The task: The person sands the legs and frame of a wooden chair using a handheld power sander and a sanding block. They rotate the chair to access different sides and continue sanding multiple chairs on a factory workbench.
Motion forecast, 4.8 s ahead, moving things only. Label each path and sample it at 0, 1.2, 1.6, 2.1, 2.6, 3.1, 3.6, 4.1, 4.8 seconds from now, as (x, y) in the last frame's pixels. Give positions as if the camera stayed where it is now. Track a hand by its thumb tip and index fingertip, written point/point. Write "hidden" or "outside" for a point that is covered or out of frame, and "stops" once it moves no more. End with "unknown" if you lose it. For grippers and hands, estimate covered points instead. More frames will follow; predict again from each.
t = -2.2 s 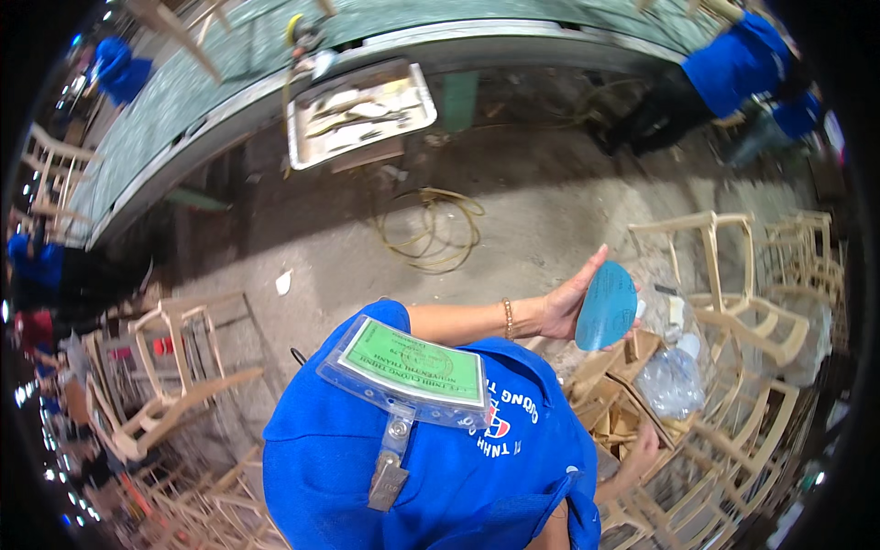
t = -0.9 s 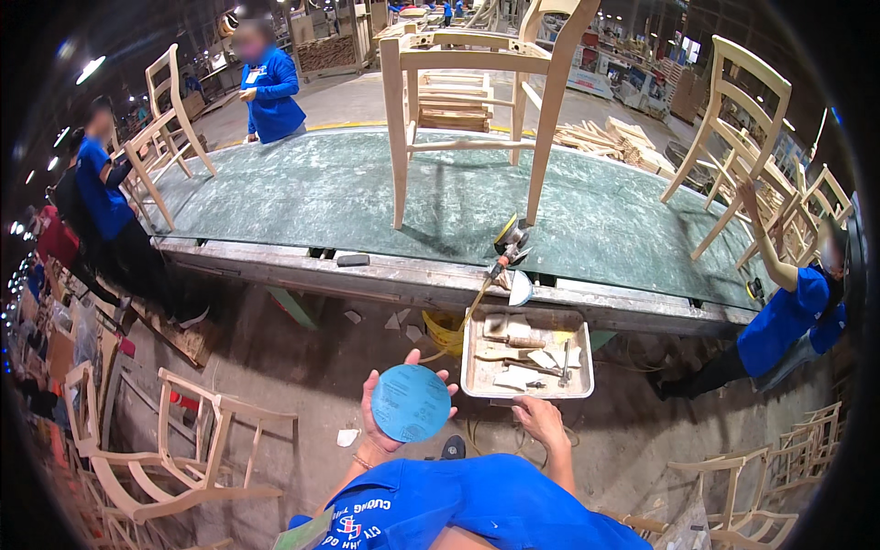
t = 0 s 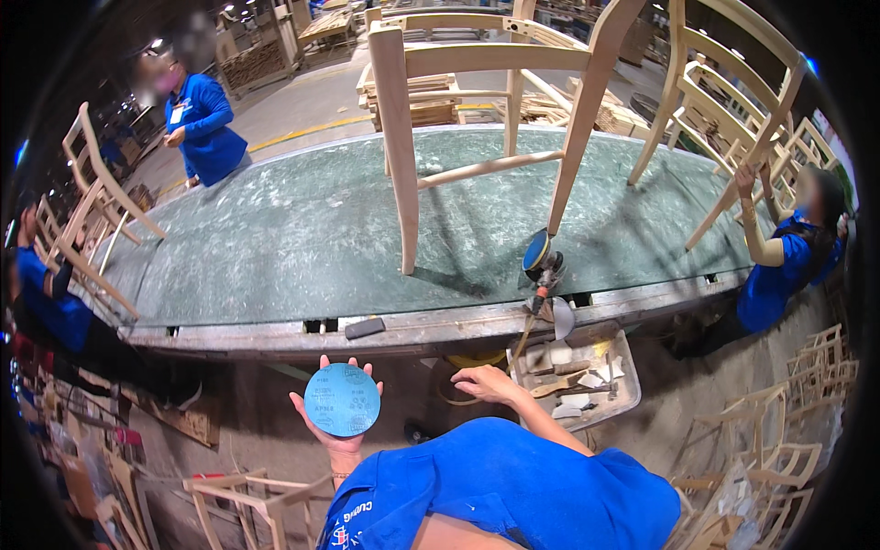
blue round sanding disc: (342, 400) (358, 263) (402, 257) (437, 234) (463, 212) (455, 201) hidden hidden hidden
power sander with yellow pad: (543, 263) (543, 263) (515, 250) (497, 256) (494, 232) (478, 233) (472, 240) (476, 261) (485, 293)
wooden chair frame: (488, 66) (488, 66) (488, 66) (488, 66) (488, 66) (488, 66) (488, 66) (488, 66) (491, 93)
left hand: (290, 393)/(324, 356) (319, 239)/(365, 227) (373, 222)/(417, 230) (416, 200)/(457, 209) (457, 187)/(491, 196) (448, 188)/(484, 194) (442, 190)/(478, 199) (448, 220)/(482, 232) (391, 259)/(395, 263)
right hand: (456, 387)/(453, 379) (569, 253)/(577, 265) (517, 251)/(536, 255) (501, 261)/(520, 248) (493, 258)/(526, 220) (474, 254)/(506, 210) (469, 254)/(498, 209) (473, 262)/(500, 229) (406, 255)/(421, 239)

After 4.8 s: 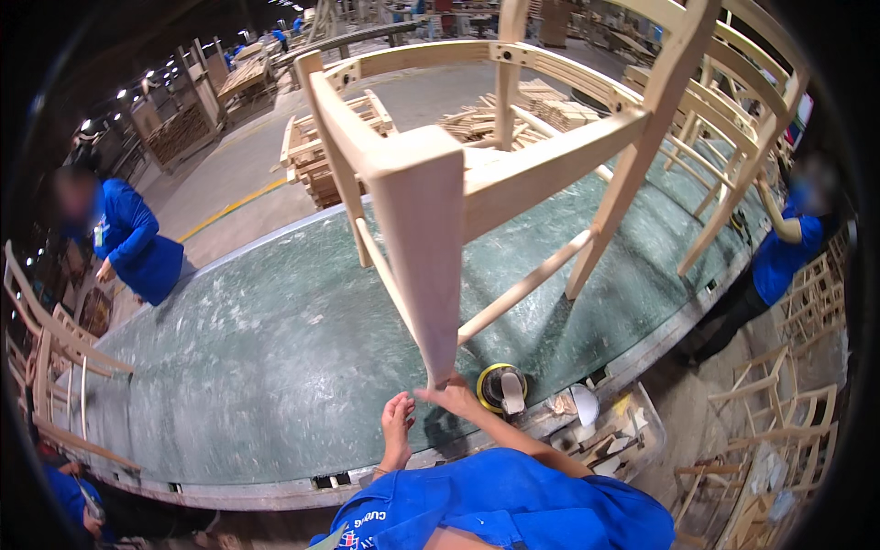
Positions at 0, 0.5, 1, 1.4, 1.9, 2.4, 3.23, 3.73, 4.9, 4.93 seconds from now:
wooden chair frame: (509, 186) (541, 77) (587, 145) (503, 134) (347, 212) (313, 174) (225, 167) (206, 193) (354, 137) (358, 136)
folded gray-blue sandpaper: (584, 404) (584, 404) (584, 404) (584, 404) (584, 404) (580, 405) (491, 263) (450, 223) (471, 229) (472, 220)
left hand: (403, 396)/(406, 392) (359, 256)/(329, 241) (390, 289)/(382, 296) (282, 387)/(273, 385) (196, 378)/(201, 379) (186, 355)/(180, 346) (190, 373)/(182, 369) (193, 391)/(196, 401) (206, 387)/(208, 398) (206, 380)/(209, 392)
right hand: (420, 390)/(431, 362) (534, 401)/(532, 405) (581, 438)/(588, 425) (554, 464)/(562, 449) (474, 442)/(473, 406) (581, 412)/(601, 401) (506, 276)/(477, 251) (461, 225)/(445, 220) (485, 212)/(463, 203) (487, 205)/(467, 197)

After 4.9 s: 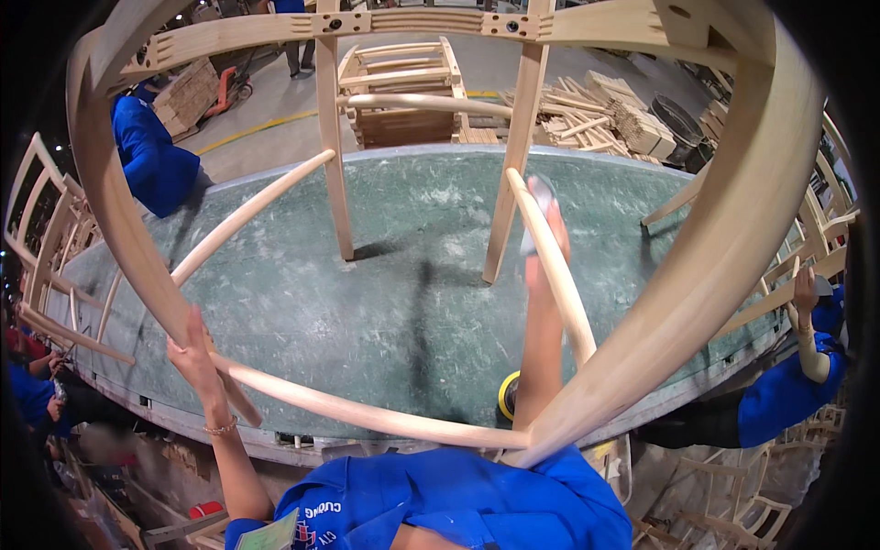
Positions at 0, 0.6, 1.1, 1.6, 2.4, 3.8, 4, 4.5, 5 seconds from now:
wooden chair frame: (433, 80) (433, 44) (403, 43) (384, 32) (392, 72) (523, 148) (535, 177) (436, 96) outside
folded gray-blue sandpaper: (536, 209) (541, 187) (536, 224) (618, 409) (685, 401) hidden hidden (569, 481) (624, 388)
left hand: (192, 304)/(193, 316) (199, 302)/(201, 311) (206, 304)/(204, 312) (223, 321)/(226, 322) (384, 481)/(374, 450) (373, 304)/(372, 284) (365, 330)/(364, 307) (263, 353)/(251, 333) (260, 311)/(241, 283)
right hand: (558, 198)/(537, 182) (551, 182)/(531, 187) (557, 208)/(542, 190) (598, 404)/(633, 377) (635, 378)/(680, 354) (532, 507)/(588, 496) (543, 526)/(591, 514) (548, 461)/(575, 437) (594, 378)/(615, 368)

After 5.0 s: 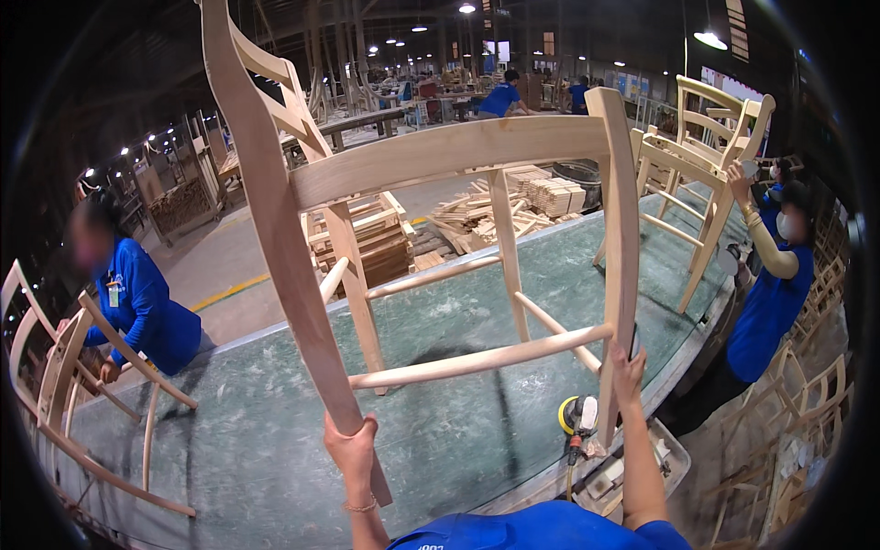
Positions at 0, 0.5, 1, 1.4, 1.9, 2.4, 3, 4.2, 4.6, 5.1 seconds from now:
wooden chair frame: (447, 158) (444, 157) (447, 174) (467, 155) (435, 196) (416, 195) stops
folded gray-blue sandpaper: (633, 342) (634, 340) (635, 359) (656, 352) (635, 323) (523, 265) (419, 270) (473, 244) (483, 263) (446, 282)
left hand: (370, 416)/(341, 401) (414, 521)/(421, 489) outside (386, 497)/(326, 435) (341, 302)/(313, 284) (338, 263)/(310, 245) (333, 252)/(305, 238) (339, 239)/(315, 230) stops
right hand: (612, 345)/(620, 338) (614, 337)/(619, 331) (615, 360)/(625, 349) (619, 358)/(633, 341) (623, 312)/(622, 309) (504, 280)/(502, 255) (448, 278)/(424, 258) (472, 265)/(456, 242) (458, 277)/(463, 246) (438, 288)/(447, 259)

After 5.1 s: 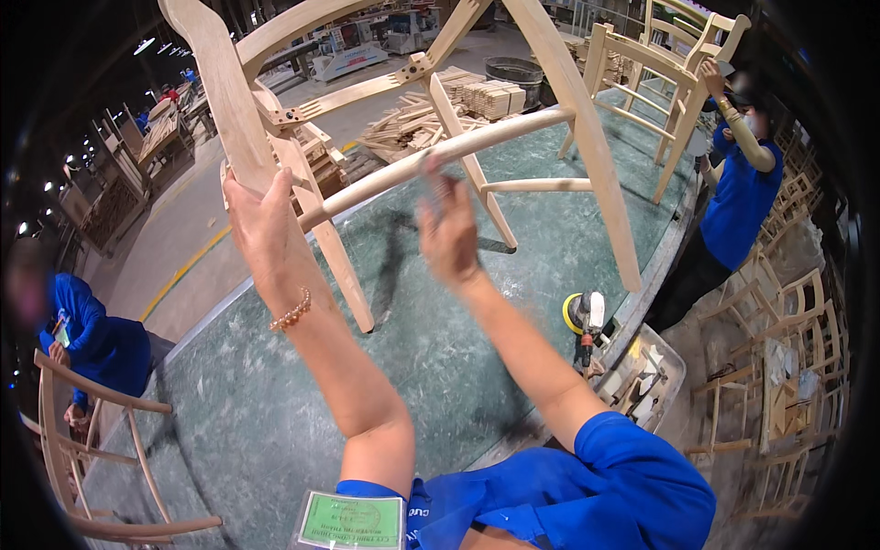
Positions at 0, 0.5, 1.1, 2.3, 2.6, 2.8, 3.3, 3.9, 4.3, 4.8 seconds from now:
wooden chair frame: (371, 89) (377, 84) (386, 78) (384, 77) (380, 72) (391, 67) (388, 71) (381, 59) (407, 69) (389, 80)
folded gray-blue sandpaper: (435, 187) (420, 188) (552, 168) (571, 147) (414, 225) (445, 199) (512, 186) (486, 143) (529, 167) (522, 152)
left hand: (281, 166)/(246, 166) (279, 165)/(246, 165) (289, 172)/(245, 171) (294, 169)/(245, 167) (291, 177)/(244, 171) (303, 173)/(253, 166) (306, 172)/(253, 167) (325, 206)/(266, 196) unknown
right hand: (423, 197)/(433, 157) (431, 189)/(427, 153) (533, 175)/(547, 145) (542, 153)/(534, 147) (416, 230)/(412, 192) (441, 208)/(447, 167) (508, 184)/(504, 171) (483, 148)/(477, 120) (524, 178)/(523, 160) (519, 164)/(526, 162)

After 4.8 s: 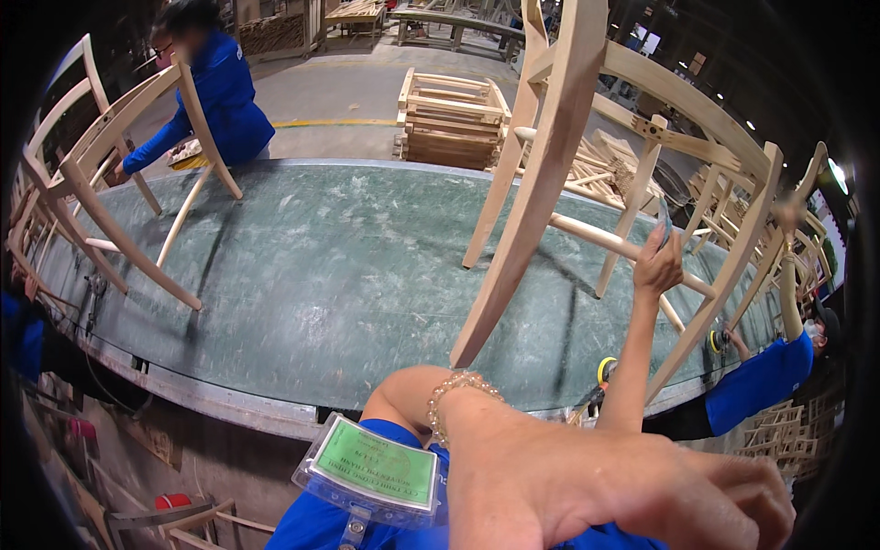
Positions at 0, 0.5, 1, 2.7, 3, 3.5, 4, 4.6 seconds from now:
wooden chair frame: (626, 124) (629, 127) (637, 129) (661, 127) (680, 141) (644, 127) (633, 126) (640, 116)
folded gray-blue sandpaper: (664, 221) (666, 221) (669, 228) (649, 234) (661, 237) (693, 253) (716, 268) (522, 302)
right hand: (659, 225)/(661, 229) (661, 225)/(664, 232) (662, 232)/(664, 239) (652, 242)/(653, 244) (652, 241)/(661, 234) (669, 254)/(692, 239) (709, 265)/(719, 253) (519, 295)/(512, 288)

